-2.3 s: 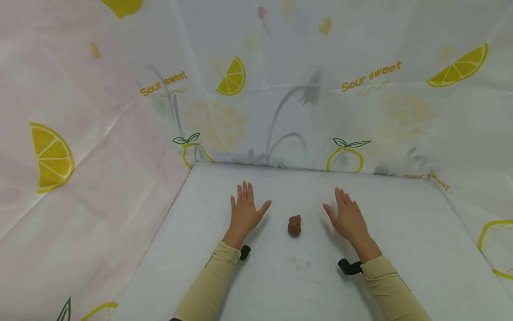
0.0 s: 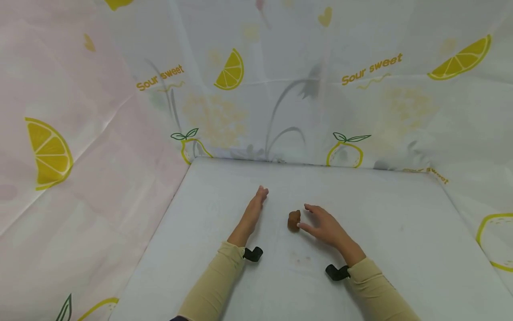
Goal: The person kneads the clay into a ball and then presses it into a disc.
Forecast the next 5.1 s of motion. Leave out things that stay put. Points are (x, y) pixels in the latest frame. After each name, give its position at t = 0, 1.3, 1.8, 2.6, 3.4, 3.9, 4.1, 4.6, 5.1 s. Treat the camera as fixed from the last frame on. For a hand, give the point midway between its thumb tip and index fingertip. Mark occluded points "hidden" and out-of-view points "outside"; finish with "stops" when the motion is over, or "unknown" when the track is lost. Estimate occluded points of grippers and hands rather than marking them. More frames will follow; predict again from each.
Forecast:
brown clay lump: (293, 220) (293, 219) (288, 214) (286, 210) stops
right hand: (298, 216) (290, 219) (285, 214) (285, 209) (284, 205) (280, 206) (280, 206) (287, 201) (286, 200)

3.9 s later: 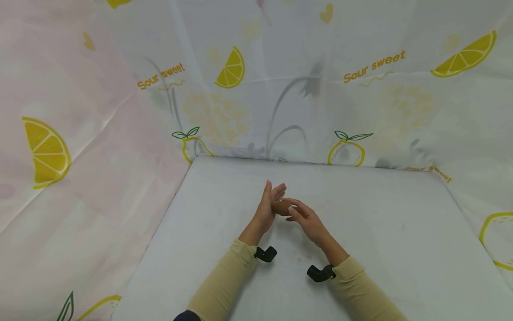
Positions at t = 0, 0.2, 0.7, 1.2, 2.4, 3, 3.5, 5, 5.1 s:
right hand: (282, 205) (281, 205) (288, 200) (287, 199) (282, 201) (286, 192) (292, 185) stops

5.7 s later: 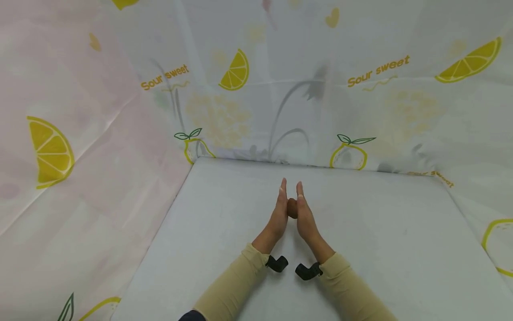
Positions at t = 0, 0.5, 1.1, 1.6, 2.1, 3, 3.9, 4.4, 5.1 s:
right hand: (295, 190) (288, 198) (293, 191) (300, 187) (293, 193) (296, 188) (296, 191) (292, 194) (302, 182)

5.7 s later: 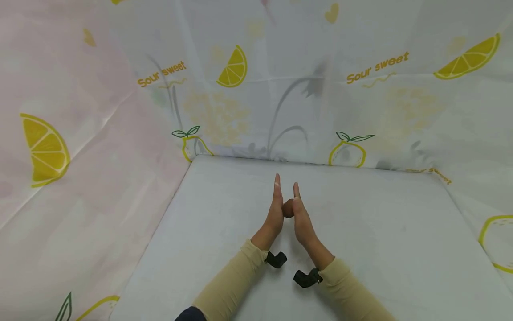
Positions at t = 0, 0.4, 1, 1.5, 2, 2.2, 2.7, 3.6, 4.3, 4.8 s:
left hand: (273, 179) (269, 180) (278, 185) (275, 180) (272, 180) (274, 181) (283, 186) (276, 180) (272, 179) (276, 183)
right hand: (292, 191) (288, 194) (296, 183) (295, 188) (290, 193) (294, 190) (303, 181) (296, 192) (292, 197) (298, 188)

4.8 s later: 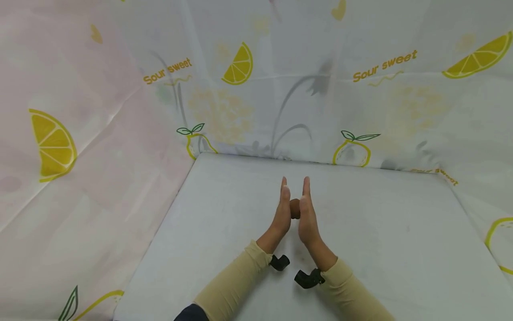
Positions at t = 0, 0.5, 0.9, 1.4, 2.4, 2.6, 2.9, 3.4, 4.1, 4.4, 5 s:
left hand: (281, 182) (291, 187) (289, 184) (281, 180) (284, 184) (287, 185) (289, 185) (282, 180) (278, 180) (282, 182) (290, 186)
right hand: (302, 187) (312, 180) (309, 183) (301, 190) (304, 187) (306, 184) (309, 181) (305, 189) (299, 192) (303, 187) (311, 182)

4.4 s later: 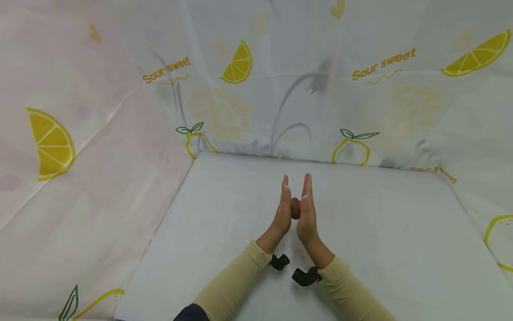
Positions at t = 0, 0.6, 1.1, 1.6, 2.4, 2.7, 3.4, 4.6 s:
left hand: (282, 181) (289, 185) (285, 182) (281, 177) (283, 180) (288, 183) (292, 184) (282, 178)

